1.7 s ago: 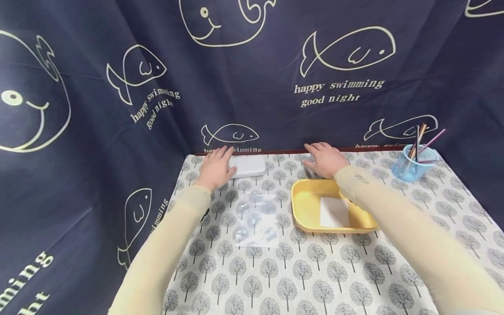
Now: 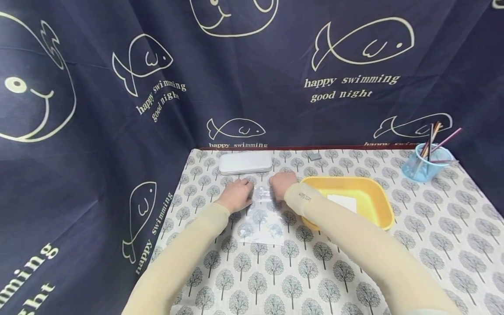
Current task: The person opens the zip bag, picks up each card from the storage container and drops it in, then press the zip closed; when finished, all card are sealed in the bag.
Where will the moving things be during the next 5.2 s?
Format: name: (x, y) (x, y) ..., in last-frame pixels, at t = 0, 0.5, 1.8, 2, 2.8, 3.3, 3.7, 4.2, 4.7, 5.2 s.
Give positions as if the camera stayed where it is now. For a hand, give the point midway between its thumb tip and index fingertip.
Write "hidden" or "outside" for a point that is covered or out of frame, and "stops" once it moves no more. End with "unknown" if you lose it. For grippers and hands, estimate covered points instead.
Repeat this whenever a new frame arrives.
clear plastic zip bag: (262, 217) (262, 216) (265, 205) (266, 202) (275, 204) (277, 210) (277, 210) (279, 206) (277, 198) (275, 194)
left hand: (258, 194) (257, 194) (259, 184) (261, 181) (266, 179) (278, 193) (279, 195) (282, 204) (284, 206) (286, 208)
right hand: (283, 195) (282, 195) (290, 194) (291, 193) (300, 207) (296, 209) (295, 209) (293, 211) (287, 210) (287, 207)

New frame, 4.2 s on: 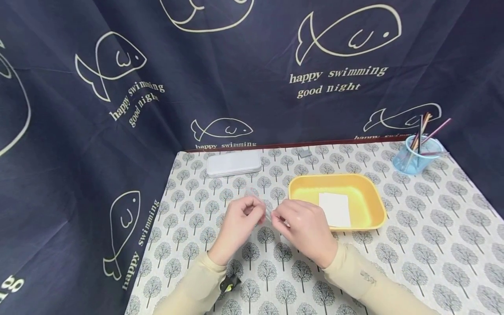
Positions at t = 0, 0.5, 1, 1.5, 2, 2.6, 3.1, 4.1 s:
clear plastic zip bag: (266, 212) (264, 203) (262, 200) (260, 200) (267, 215) (265, 215) stops
left hand: (270, 209) (271, 212) (274, 214) (271, 215) (265, 217) (254, 226) (251, 233) (252, 213)
right hand: (280, 217) (274, 217) (274, 213) (277, 213) (284, 211) (291, 207) (295, 203) (280, 218)

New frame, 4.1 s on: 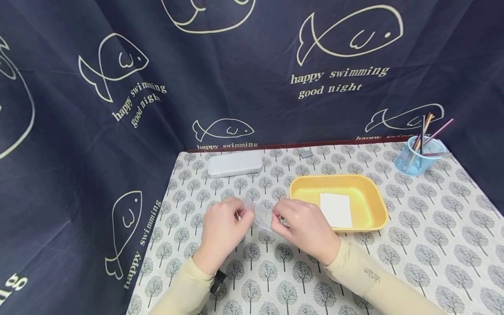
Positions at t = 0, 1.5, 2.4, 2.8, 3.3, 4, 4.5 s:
clear plastic zip bag: (262, 215) (265, 201) (265, 201) (266, 200) (271, 192) stops
left hand: (253, 213) (254, 195) (252, 197) (256, 193) (258, 184) stops
right hand: (280, 218) (291, 206) (291, 206) (287, 204) (304, 194) (339, 185) (342, 203)

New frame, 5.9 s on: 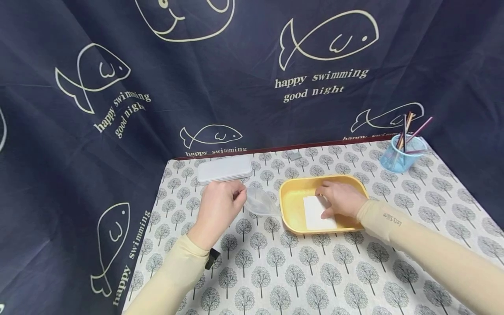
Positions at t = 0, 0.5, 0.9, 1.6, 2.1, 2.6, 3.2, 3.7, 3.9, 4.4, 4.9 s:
clear plastic zip bag: (261, 201) (260, 201) (259, 197) (256, 192) (255, 190) stops
thin white card: (320, 213) (322, 212) (327, 213) (330, 209) (319, 189) (299, 198) (272, 203) (267, 198) (265, 195) (261, 192) (260, 195)
left hand: (249, 192) (248, 191) (245, 186) (240, 184) (239, 182) (240, 180) (245, 178) (248, 179) (249, 179) (252, 180) (254, 179)
right hand: (324, 207) (326, 206) (332, 201) (338, 197) (331, 180) (312, 177) (293, 185) (281, 189) (276, 190) (271, 191) (272, 194)

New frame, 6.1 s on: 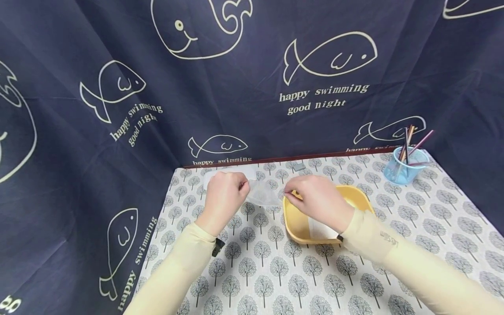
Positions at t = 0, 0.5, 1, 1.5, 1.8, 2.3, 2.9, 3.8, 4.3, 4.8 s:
thin white card: (321, 227) (321, 227) (321, 227) (321, 227) (321, 227) (312, 219) (313, 221) (307, 203) (299, 200) (293, 188)
right hand: (291, 195) (315, 196) (325, 204) (325, 217) (326, 218) (325, 218) (330, 212) (332, 194) (327, 185) (316, 178)

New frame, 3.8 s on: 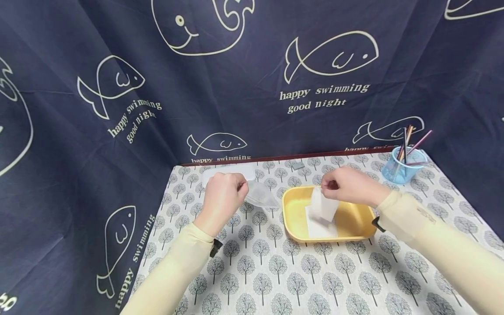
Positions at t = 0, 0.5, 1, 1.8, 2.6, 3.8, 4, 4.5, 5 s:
thin white card: (324, 205) (316, 193) (303, 184) (269, 187) (263, 190) (260, 192) (260, 192) (258, 193) hidden
right hand: (332, 193) (327, 184) (318, 178) (287, 183) (276, 195) (270, 200) stops

